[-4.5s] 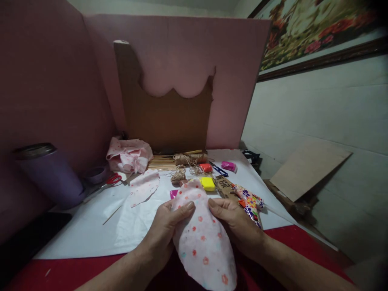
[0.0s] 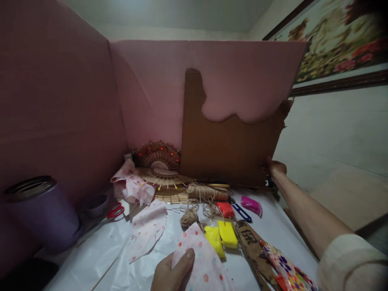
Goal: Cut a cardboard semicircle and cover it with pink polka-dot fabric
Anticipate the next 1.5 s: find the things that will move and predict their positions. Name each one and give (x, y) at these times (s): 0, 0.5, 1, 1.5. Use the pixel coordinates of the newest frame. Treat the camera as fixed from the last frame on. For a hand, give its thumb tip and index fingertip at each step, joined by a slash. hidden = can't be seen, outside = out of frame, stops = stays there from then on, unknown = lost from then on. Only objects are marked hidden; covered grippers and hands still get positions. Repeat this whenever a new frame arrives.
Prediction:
beaded stick fan decoration: (162, 178) (162, 178) (152, 176) (154, 159)
left hand: (194, 246)/(199, 253) (193, 247)/(198, 255) (185, 245)/(192, 251) (185, 249)/(194, 257)
right hand: (272, 156)/(275, 156) (198, 162)/(200, 157) (167, 184)/(167, 178) (172, 160)/(174, 156)

